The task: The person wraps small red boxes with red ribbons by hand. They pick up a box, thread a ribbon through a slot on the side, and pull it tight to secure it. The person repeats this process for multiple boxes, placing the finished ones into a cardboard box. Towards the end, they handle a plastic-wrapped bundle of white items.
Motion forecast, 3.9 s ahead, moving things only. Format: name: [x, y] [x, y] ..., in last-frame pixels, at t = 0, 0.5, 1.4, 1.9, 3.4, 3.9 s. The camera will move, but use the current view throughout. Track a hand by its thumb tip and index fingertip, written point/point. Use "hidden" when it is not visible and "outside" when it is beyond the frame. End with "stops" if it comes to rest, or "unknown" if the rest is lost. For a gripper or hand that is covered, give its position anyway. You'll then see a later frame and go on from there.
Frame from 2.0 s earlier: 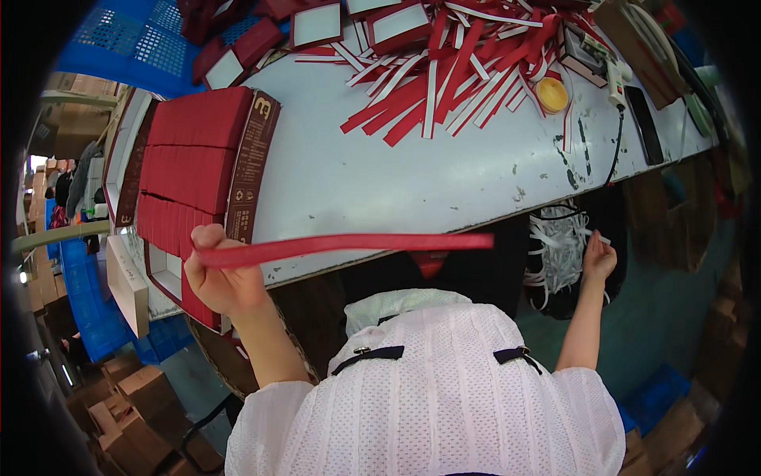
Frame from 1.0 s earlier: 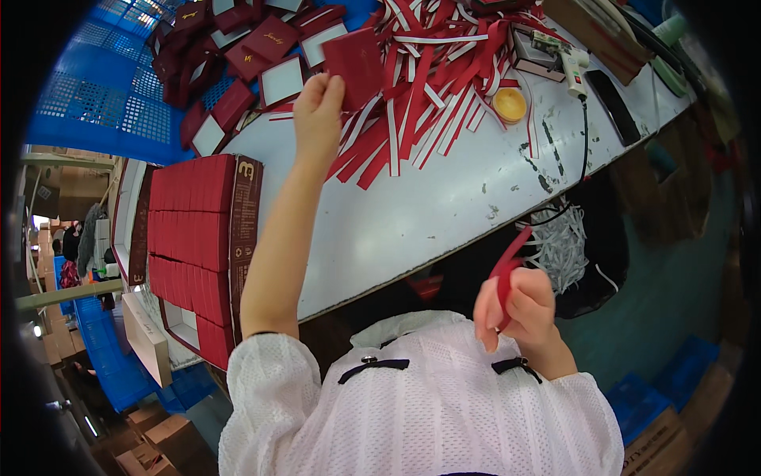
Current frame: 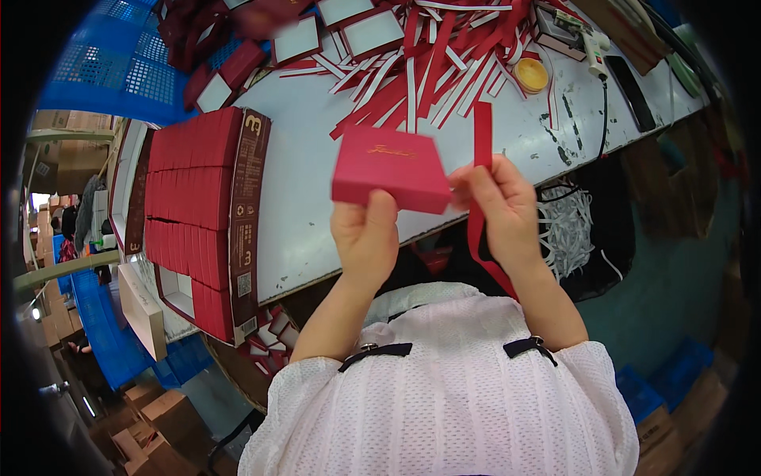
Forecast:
red jewelry box lid: [390, 169] [403, 186] [409, 195] [411, 197] [423, 191] [421, 162]
red ribbon strip: [478, 220] [463, 230] [455, 250] [459, 254] [450, 213] [447, 194]
left hand: [378, 198]/[376, 161] [374, 193]/[401, 159] [338, 216]/[388, 176] [356, 213]/[391, 177] [326, 192]/[355, 173] [357, 167]/[387, 146]
right hand: [473, 174]/[467, 180] [460, 235]/[474, 261] [463, 258]/[483, 276] [465, 261]/[478, 281] [492, 197]/[482, 185] [516, 196]/[507, 173]

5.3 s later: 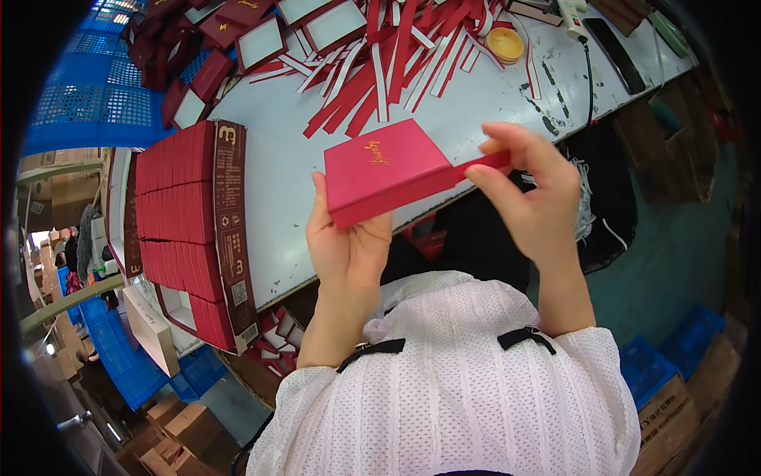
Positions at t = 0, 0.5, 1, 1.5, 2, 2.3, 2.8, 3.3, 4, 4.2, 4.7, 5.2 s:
red jewelry box lid: [388, 171] [407, 192] [408, 196] [408, 198] [398, 218] [408, 207] [183, 330] [198, 307] hidden hidden hidden hidden
red ribbon strip: [434, 184] [447, 195] [438, 198] [416, 197] [398, 218] hidden hidden hidden hidden hidden hidden hidden
red ribbon strip: hidden hidden hidden hidden hidden hidden hidden [314, 206] [369, 209] [398, 216] [368, 234] [451, 192]
white backing paper strip: hidden hidden hidden hidden hidden hidden hidden [307, 206] [366, 207] [395, 212] [544, 184] hidden
left hand: [312, 178]/[340, 161] [366, 172]/[409, 153] [379, 175]/[420, 160] [396, 243]/[381, 144] [417, 231]/[392, 182] [401, 221]/[375, 223] [168, 360]/[175, 346] [181, 299]/[177, 297] [376, 223]/[377, 234] [397, 225]/[391, 235] [249, 270]/[248, 262] [430, 218]/[446, 204]
right hand: [478, 171]/[486, 143] [462, 199]/[477, 157] [433, 241]/[451, 148] [417, 221]/[425, 154] [395, 204]/[394, 206] [393, 143]/[388, 142] [388, 73]/[378, 70] [336, 201]/[315, 193] [405, 214]/[387, 204] [422, 214]/[414, 210] [601, 180]/[596, 171] [489, 202]/[483, 169]

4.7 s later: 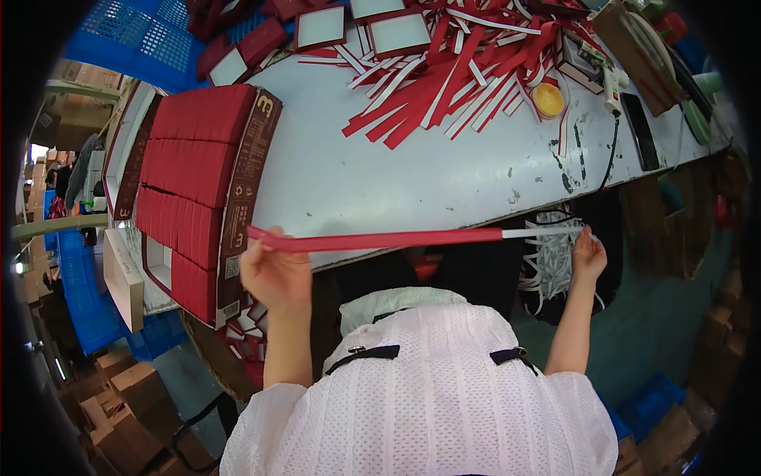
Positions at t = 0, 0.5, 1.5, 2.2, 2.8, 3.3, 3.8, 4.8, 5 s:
red jewelry box lid: [398, 35] [398, 35] [448, 165] [427, 183] [413, 179] [422, 188] [412, 193] [415, 140] [401, 138]
red ribbon strip: [375, 240] [479, 222] [529, 188] [466, 227] [467, 225] [460, 217] [456, 213] [479, 183] [464, 177]
left hand: [256, 247]/[259, 239] [457, 240]/[473, 232] [367, 151]/[421, 149] [433, 207]/[440, 166] [432, 202]/[436, 168] [397, 184]/[423, 164] [368, 185]/[397, 166] [446, 152]/[444, 125] [402, 131]/[417, 106]
right hand: [595, 240]/[592, 231] [508, 238]/[512, 209] [511, 186]/[516, 175] [472, 246]/[486, 258] [481, 242]/[490, 261] [502, 220]/[500, 191] [518, 215]/[514, 199] [506, 209]/[506, 187] [522, 210]/[523, 188]

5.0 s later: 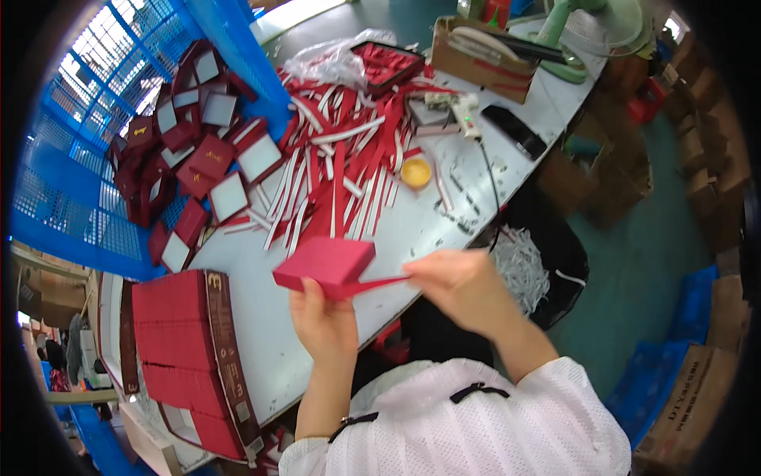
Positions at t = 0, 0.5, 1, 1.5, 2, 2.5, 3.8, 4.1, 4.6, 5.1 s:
red jewelry box lid: [325, 265] [353, 266] [346, 268] [363, 273] [367, 273] [391, 291] [172, 442] hidden hidden hidden
red ribbon strip: [363, 287] [375, 278] [380, 290] [388, 283] [415, 283] [419, 291] hidden hidden hidden hidden
red ribbon strip: hidden hidden hidden hidden hidden hidden hidden hidden [346, 196] [311, 262]
left hand: [307, 277]/[311, 253] [295, 278]/[315, 253] [333, 288]/[347, 261] [307, 279]/[324, 266] [311, 282]/[330, 266] [359, 279]/[389, 263] [178, 457]/[178, 447] [195, 429]/[198, 421] [183, 423]/[186, 421] [295, 289]/[291, 279]
right hand: [420, 285]/[411, 270] [421, 260]/[412, 243] [401, 298]/[395, 276] [436, 260]/[432, 246] [452, 268]/[454, 233] [425, 291]/[434, 252] [358, 238]/[348, 231] [344, 223]/[347, 218] [349, 214]/[353, 219] [313, 274]/[314, 271]

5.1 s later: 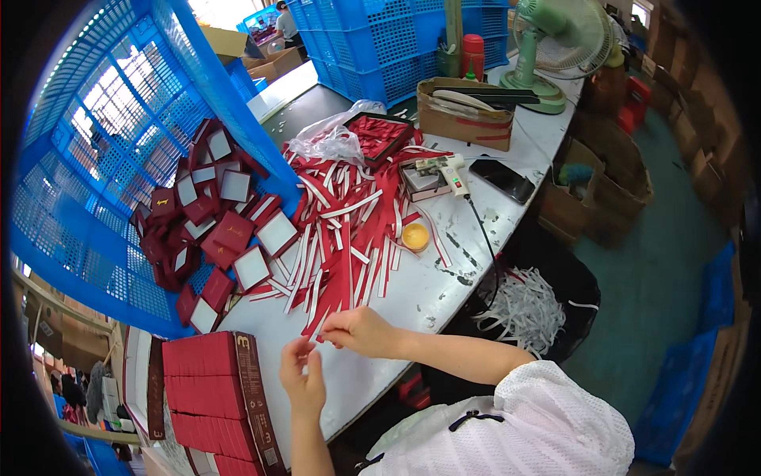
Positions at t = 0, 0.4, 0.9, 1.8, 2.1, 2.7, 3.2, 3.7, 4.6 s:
red jewelry box lid: [251, 269] [251, 269] [251, 269] [251, 269] [251, 269] [251, 269] [251, 269] [245, 272] [342, 359]
red ribbon strip: [323, 327] [330, 346] [345, 346] [416, 306] [427, 307] [361, 392] [420, 377] [484, 333] [411, 341]
white backing paper strip: [320, 330] [328, 345] [334, 348] [369, 344] [388, 347] [512, 317] hidden hidden hidden
left hand: [312, 351]/[308, 342] [313, 345]/[321, 348] [291, 349]/[298, 345] [374, 351]/[378, 352] [391, 355]/[389, 361] [235, 415]/[238, 409] [397, 396]/[412, 379] [264, 279]/[257, 284] [363, 370]/[354, 350]
right hand: [326, 337]/[327, 334] [342, 348]/[343, 343] [374, 348]/[372, 341] [391, 355]/[387, 347] [407, 353]/[404, 346] [556, 288]/[551, 283] [430, 364]/[426, 350] [482, 343]/[474, 358] [412, 348]/[413, 368]

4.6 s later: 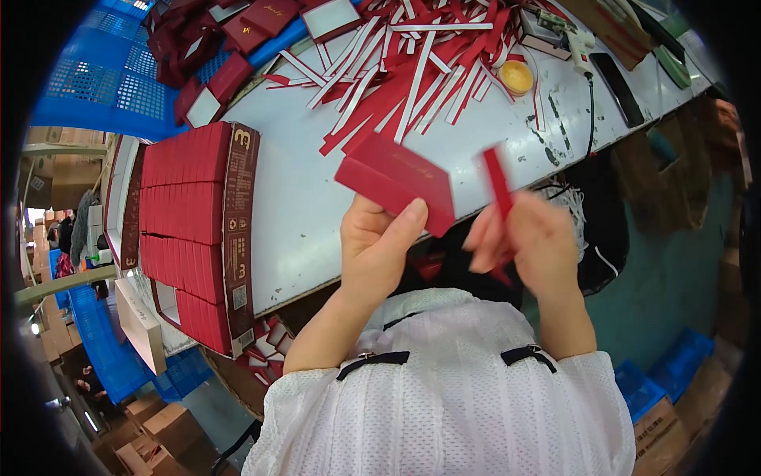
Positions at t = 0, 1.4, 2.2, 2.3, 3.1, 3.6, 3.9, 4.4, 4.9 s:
red jewelry box lid: [396, 182] [410, 190] [423, 188] [427, 189] [433, 188] [433, 196] [422, 197] [435, 193] [436, 212]
red ribbon strip: [502, 196] [447, 214] [450, 211] [452, 213] [445, 218] [444, 222] [443, 221] [448, 220] [468, 219]
left hand: [416, 211]/[414, 176] [329, 197]/[359, 171] [339, 185]/[375, 168] [338, 186]/[374, 172] [345, 185]/[383, 172] [343, 195]/[384, 181] [340, 196]/[378, 182] [341, 199]/[380, 181] [396, 192]/[436, 177]
right hand: [501, 207]/[486, 236] [505, 203]/[493, 186] [506, 204]/[504, 183] [503, 203]/[500, 181] [497, 198]/[501, 184] [495, 198]/[502, 184] [498, 204]/[504, 190] [498, 201]/[509, 172] [482, 218]/[489, 203]

